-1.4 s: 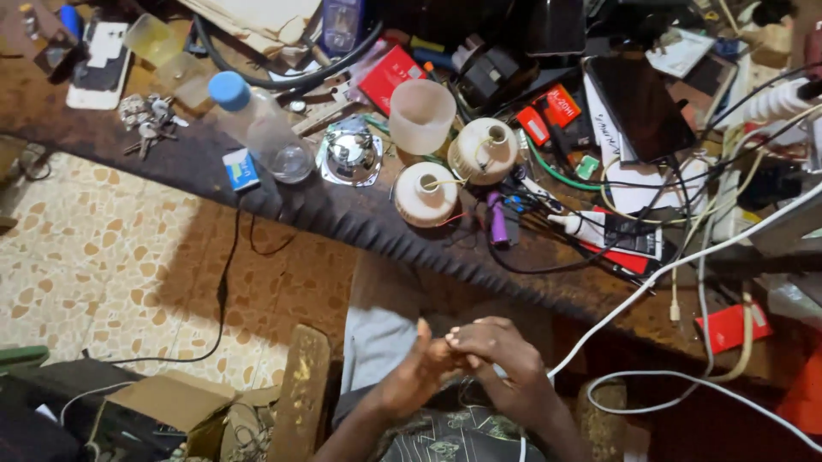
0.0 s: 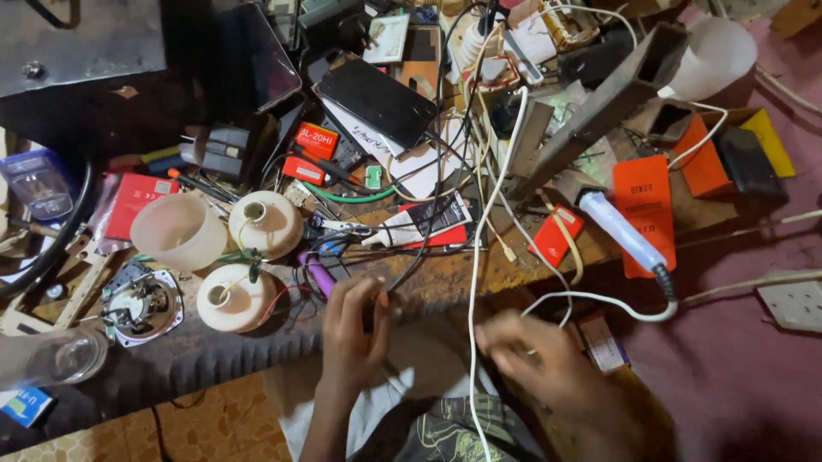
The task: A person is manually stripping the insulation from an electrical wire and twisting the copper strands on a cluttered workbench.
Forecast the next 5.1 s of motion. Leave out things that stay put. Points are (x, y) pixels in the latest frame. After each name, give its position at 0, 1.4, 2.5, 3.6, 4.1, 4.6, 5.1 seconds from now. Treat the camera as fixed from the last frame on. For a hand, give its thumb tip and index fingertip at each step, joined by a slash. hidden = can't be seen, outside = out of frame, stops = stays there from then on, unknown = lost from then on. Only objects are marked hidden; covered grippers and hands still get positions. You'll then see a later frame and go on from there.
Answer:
small metal connector: hidden hidden hidden (518, 413) (501, 398) (493, 400) (479, 400)
left hand: (379, 302)/(376, 281) (383, 300)/(381, 290) (408, 314)/(414, 305) (505, 410)/(512, 395) (485, 397)/(503, 388) (482, 404)/(485, 403) (464, 392)/(469, 402)
right hand: (506, 358)/(490, 350) (537, 240)/(530, 239) (713, 383)/(723, 379) (519, 429)/(535, 400) (497, 415)/(524, 392) (487, 425)/(500, 398) (479, 412)/(488, 392)

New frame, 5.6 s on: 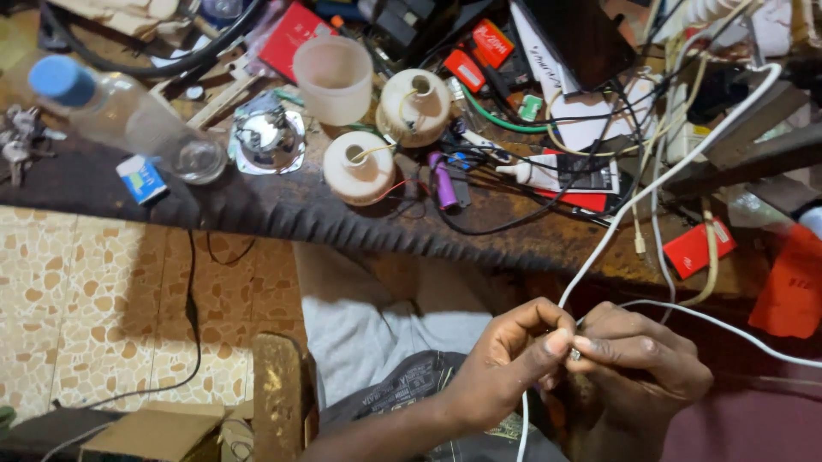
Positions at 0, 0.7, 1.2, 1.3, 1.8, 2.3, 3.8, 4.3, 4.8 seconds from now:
left hand: (566, 337)/(571, 345) (495, 271)/(495, 277) (489, 190)/(497, 189) (479, 180)/(491, 180) (475, 191)/(482, 190) (492, 205)/(491, 200) (457, 216)/(459, 212) (455, 219)/(451, 217) (433, 214)/(434, 211)
right hand: (572, 364)/(579, 345) (564, 280)/(568, 264) (544, 191)/(544, 181) (543, 191)/(540, 183) (558, 188)/(557, 180) (559, 204)/(555, 198) (618, 110)/(630, 87) (490, 69)/(490, 55) (522, 87)/(523, 80)

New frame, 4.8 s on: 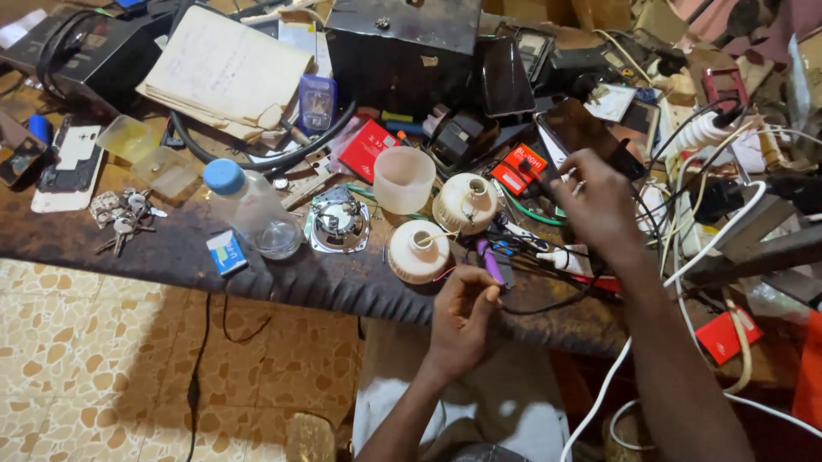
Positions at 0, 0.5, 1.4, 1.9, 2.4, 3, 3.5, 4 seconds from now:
black charging cable: (552, 307) (553, 303) (571, 307) (546, 305) (569, 322) (586, 317) stops
left hand: (494, 287)/(493, 286) (484, 281)/(482, 280) (522, 362)/(519, 358) (596, 390)/(595, 391) (565, 364)/(557, 366) (574, 350)/(573, 354) (577, 347)/(571, 350) (578, 349)/(566, 353)
right hand: (556, 186)/(557, 181) (610, 229)/(613, 231) (561, 382)/(552, 360) (787, 429)/(780, 422) (735, 419)/(696, 417) (599, 381)/(586, 364) (598, 376)/(576, 356) (586, 372)/(575, 361)

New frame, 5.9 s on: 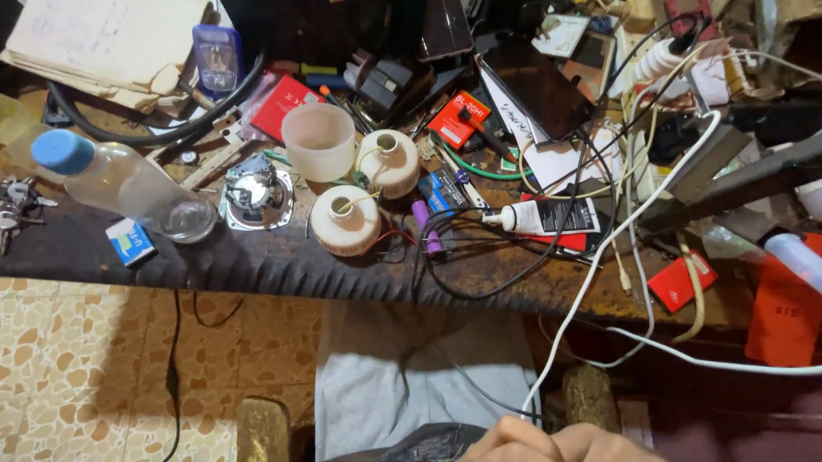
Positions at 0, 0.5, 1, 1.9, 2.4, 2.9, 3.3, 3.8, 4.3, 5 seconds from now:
small metal connector: hidden hidden hidden hidden (465, 316) (454, 324) (450, 327) (442, 323) (431, 320) (468, 345)
black charging cable: hidden hidden (503, 287) (482, 291) stops
black metal tweezers: hidden hidden hidden hidden hidden hidden hidden hidden (500, 321) (514, 346)

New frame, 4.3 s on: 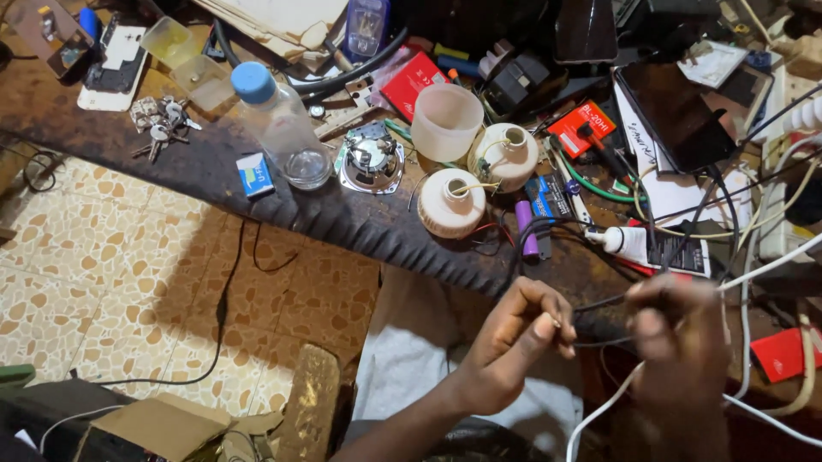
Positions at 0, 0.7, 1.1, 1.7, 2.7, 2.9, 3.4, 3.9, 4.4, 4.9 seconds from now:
small metal connector: (555, 322) (585, 356) (588, 389) (588, 379) (586, 363) (588, 369) (580, 372) (566, 360) (577, 334) (587, 352)
black metal tweezers: (604, 343) (629, 371) (648, 413) (620, 394) (636, 387) (636, 397) (637, 407) (606, 392) (616, 381) (626, 393)
left hand: (548, 323)/(554, 322) (579, 357)/(567, 354) (584, 387)/(577, 376) (576, 384)/(580, 371) (574, 364)/(576, 359) (579, 367)/(581, 366) (568, 365)/(580, 364) (558, 339)/(567, 357) (569, 334)/(571, 319) (575, 350)/(574, 363)
right hand: (649, 310)/(646, 292) (598, 364)/(600, 349) (598, 401)/(597, 387) (603, 397)/(595, 374) (596, 380)/(608, 363) (590, 379)/(603, 375) (584, 382)/(595, 380) (589, 408)/(596, 363) (577, 366)/(595, 349) (585, 367)/(610, 354)

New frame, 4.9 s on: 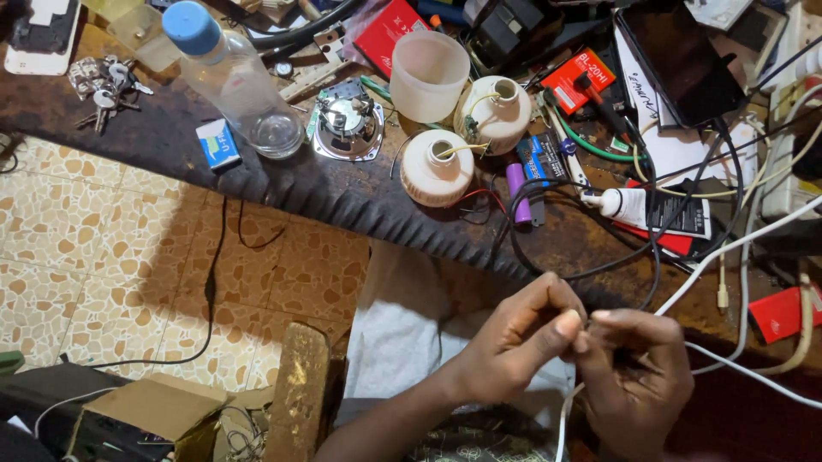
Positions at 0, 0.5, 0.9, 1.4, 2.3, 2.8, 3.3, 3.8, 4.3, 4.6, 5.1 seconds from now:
small metal connector: (586, 322) (572, 326) (569, 328) (572, 338) (579, 336) (584, 348) (579, 339) (584, 346) (588, 353) stops
black metal tweezers: (624, 361) (597, 353) (599, 351) (599, 357) (594, 349) (596, 357) (593, 352) (593, 362) (596, 366) stops
left hand: (574, 321)/(572, 334) (562, 321)/(574, 326) (561, 322)/(568, 325) (557, 331)/(571, 329) (574, 330)/(574, 332) (577, 347)/(578, 338) (571, 337)/(568, 332) (574, 342)/(577, 335) (582, 354)/(579, 344) (588, 356)/(571, 343) (594, 354)/(580, 345)
right hand: (582, 335)/(607, 320) (596, 361)/(575, 339) (587, 354)/(563, 328) (583, 357)/(558, 335) (588, 351)/(556, 351) (590, 358)/(557, 364) (580, 352)/(558, 352) (595, 365)/(573, 378) (594, 361)/(565, 379) (592, 361)/(560, 378) (585, 358)/(563, 368)

